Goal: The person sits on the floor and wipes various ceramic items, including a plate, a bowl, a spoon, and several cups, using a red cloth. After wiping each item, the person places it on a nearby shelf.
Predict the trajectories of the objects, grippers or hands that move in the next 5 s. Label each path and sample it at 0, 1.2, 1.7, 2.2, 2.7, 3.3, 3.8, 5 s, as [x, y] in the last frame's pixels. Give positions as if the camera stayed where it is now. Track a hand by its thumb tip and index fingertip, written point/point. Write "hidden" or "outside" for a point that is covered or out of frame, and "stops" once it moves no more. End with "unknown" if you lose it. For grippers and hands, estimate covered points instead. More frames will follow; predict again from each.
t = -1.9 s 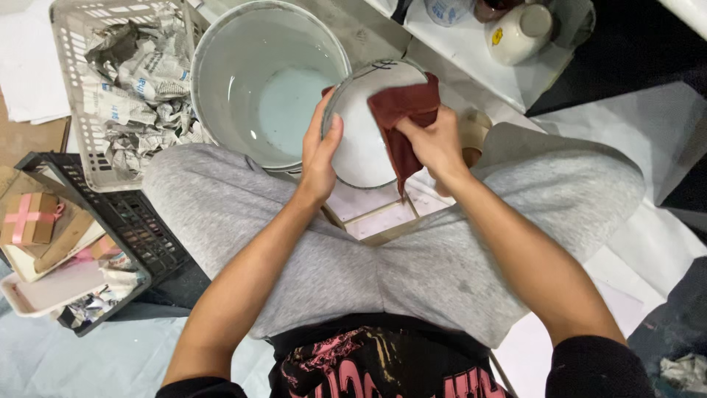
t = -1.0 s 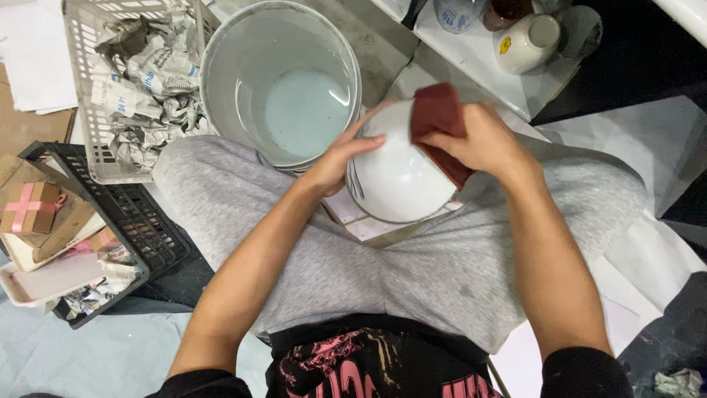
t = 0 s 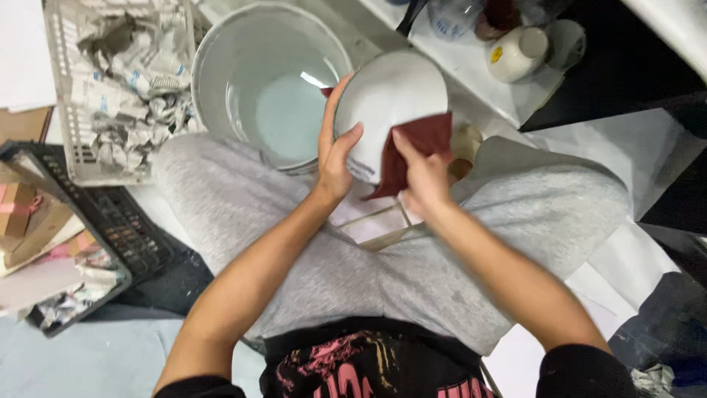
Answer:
large white bowl with blue strokes: [390, 115] [398, 116] [394, 100] [398, 120] [392, 129] [384, 130] [343, 91] [389, 139]
dark red cloth: [418, 146] [442, 119] [448, 112] [464, 110] [418, 106] [403, 116] [392, 81] [336, 58]
left hand: [359, 129]/[351, 73] [363, 112]/[363, 75] [357, 111]/[347, 84] [355, 110]/[361, 94] [353, 105]/[356, 98] [350, 107]/[350, 99] [279, 80]/[316, 72] [319, 100]/[353, 77]
right hand: [399, 134]/[406, 122] [427, 99]/[431, 92] [432, 92]/[436, 89] [448, 90]/[448, 91] [381, 171]/[389, 142] [370, 189]/[384, 150] [398, 143]/[415, 158] [502, 118]/[428, 105]

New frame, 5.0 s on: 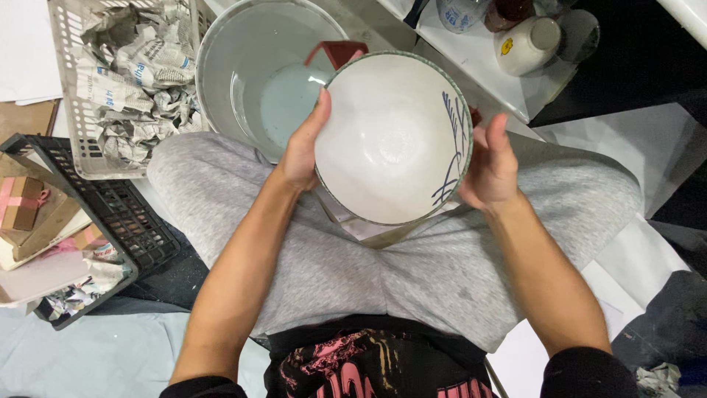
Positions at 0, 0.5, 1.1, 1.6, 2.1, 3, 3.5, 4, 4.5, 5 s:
large white bowl with blue strokes: [392, 138] [406, 143] [422, 172] [431, 141] [404, 100] [382, 138] [418, 97] [407, 180] [415, 123] [412, 93]
dark red cloth: [340, 54] [365, 69] [364, 106] [350, 127] [340, 122] [353, 72] [358, 145] [384, 135] [371, 112] [363, 128]
left hand: [322, 96]/[357, 74] [333, 101]/[365, 78] [350, 102]/[373, 103] [343, 127]/[364, 94] [333, 97]/[384, 103] [333, 91]/[382, 95] [339, 84]/[395, 84] [384, 150]/[382, 139] [374, 119]/[372, 102] [329, 82]/[379, 69]
right hand: [508, 121]/[432, 106] [459, 159]/[434, 127] [474, 144]/[441, 131] [452, 125]/[432, 108] [434, 112]/[423, 109] [425, 120]/[421, 134] [464, 99]/[468, 97] [433, 155]/[445, 166] [449, 115]/[451, 131] [434, 127]/[428, 126]

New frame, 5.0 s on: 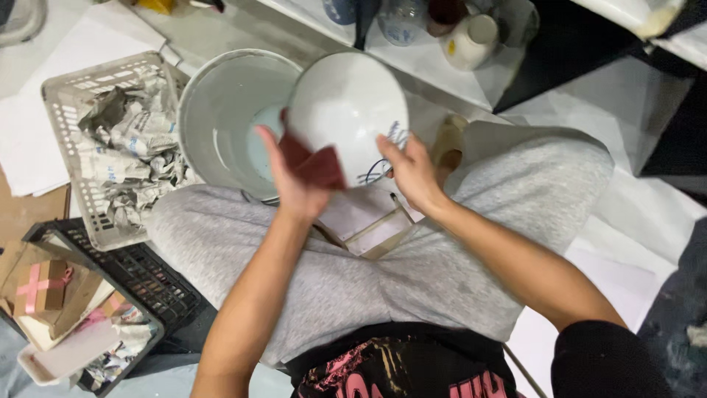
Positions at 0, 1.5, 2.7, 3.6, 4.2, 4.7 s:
large white bowl with blue strokes: [348, 118] outside outside hidden hidden hidden
dark red cloth: [312, 161] [533, 225] [387, 206] [395, 196] [398, 211] [340, 203]
small blue patterned bowl: outside outside outside [263, 96] [235, 73] [271, 119]
left hand: [269, 133]/[308, 109] [576, 224]/[573, 193] [352, 175]/[412, 177] [394, 181]/[411, 181] [410, 212]/[418, 200] [313, 197]/[329, 171]
right hand: [381, 140]/[378, 140] outside [590, 25]/outside [299, 150]/[301, 118] [278, 86]/[275, 90] [292, 117]/[292, 120]

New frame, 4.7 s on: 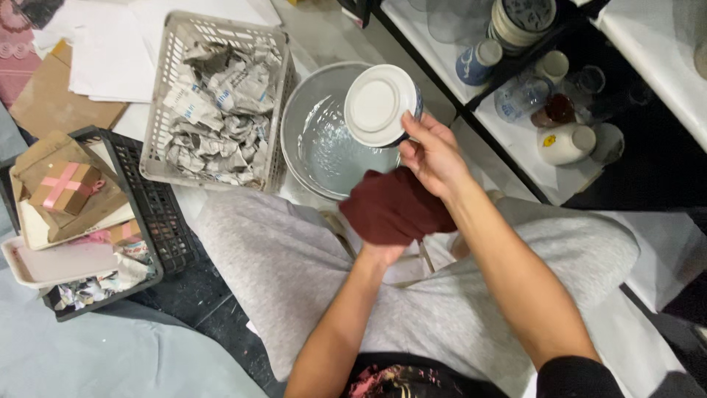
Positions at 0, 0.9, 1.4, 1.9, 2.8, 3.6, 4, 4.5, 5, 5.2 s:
dark red cloth: [395, 207] [366, 166] [372, 161] [421, 203] [387, 186] [359, 178] [360, 174] [374, 173] [376, 171] [363, 175]
small blue patterned bowl: [382, 106] [395, 191] [396, 188] [385, 181] [413, 214] [396, 189] stops
left hand: [374, 190]/[398, 174] [352, 171]/[378, 159] [349, 160]/[389, 150] [334, 162]/[372, 148] [374, 170]/[422, 161] [352, 157]/[391, 151] [348, 159]/[383, 149] [363, 171]/[385, 151] [359, 167]/[389, 155] [352, 166]/[385, 153]
right hand: [409, 115]/[404, 117] [422, 225]/[415, 215] [427, 231]/[441, 174] [443, 205]/[438, 197] [409, 260]/[439, 163] [426, 226]/[436, 176] [449, 199]/[443, 187] [419, 195]/[419, 202] [424, 191]/[425, 191] [439, 173]/[430, 195]

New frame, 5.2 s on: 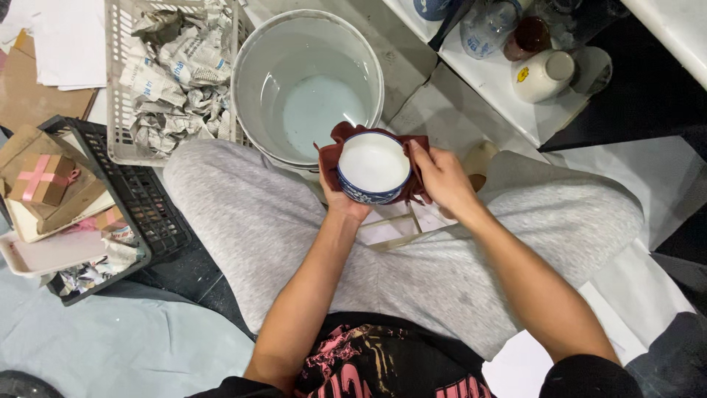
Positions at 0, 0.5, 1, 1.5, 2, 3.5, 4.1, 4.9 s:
dark red cloth: [335, 157] [331, 161] [332, 154] [339, 144] [335, 152] [360, 159] [362, 164] [365, 163]
small blue patterned bowl: [373, 167] [370, 171] [376, 165] [381, 172] [373, 171] [388, 187] [392, 162] [387, 191]
left hand: [322, 149]/[356, 131] [320, 153]/[352, 134] [325, 160]/[339, 134] [325, 157]/[346, 114] [320, 149]/[354, 138] [353, 151]/[387, 138] [378, 160]/[381, 147] [382, 176]/[387, 151]
right hand: [411, 146]/[407, 170] [410, 150]/[418, 160] [357, 205]/[422, 129] [363, 203]/[426, 125] [356, 209]/[410, 126] [395, 231]/[385, 136] [385, 216]/[409, 113] [415, 177]/[405, 185]

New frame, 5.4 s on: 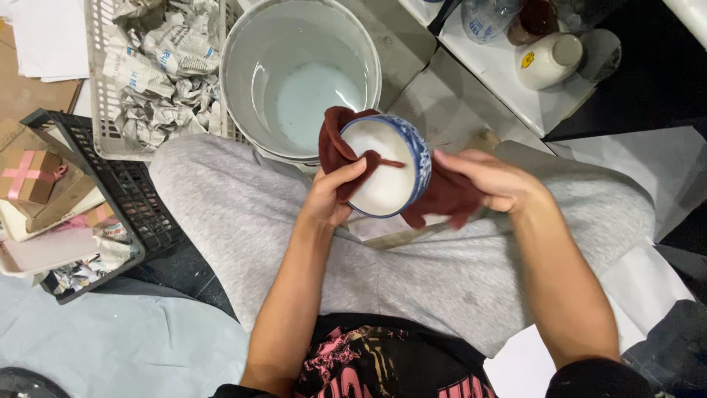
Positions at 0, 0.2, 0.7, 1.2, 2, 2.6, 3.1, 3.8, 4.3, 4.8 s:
dark red cloth: [436, 188] [439, 145] [387, 143] [388, 156] [384, 167] [380, 158] [381, 143] [381, 169] [378, 132] [392, 163]
small blue patterned bowl: [383, 165] [385, 158] [386, 150] [392, 160] [395, 204] [385, 160] [390, 168] [391, 200] [384, 142] [406, 192]
left hand: [362, 164]/[365, 135] [360, 166]/[357, 135] [361, 166]/[357, 142] [375, 177]/[377, 153] [373, 181]/[379, 170] [366, 152]/[361, 146] [367, 152]/[367, 145] [370, 178]/[375, 162] [360, 138]/[358, 129] [379, 179]/[384, 158]
right hand: [446, 154]/[433, 182] [460, 153]/[457, 151] [424, 152]/[423, 147] [415, 154]/[412, 155] [399, 173]/[406, 171] [406, 142]/[408, 138] [410, 142]/[406, 131] [403, 177]/[394, 160] [411, 125]/[409, 115] [427, 170]/[402, 144]

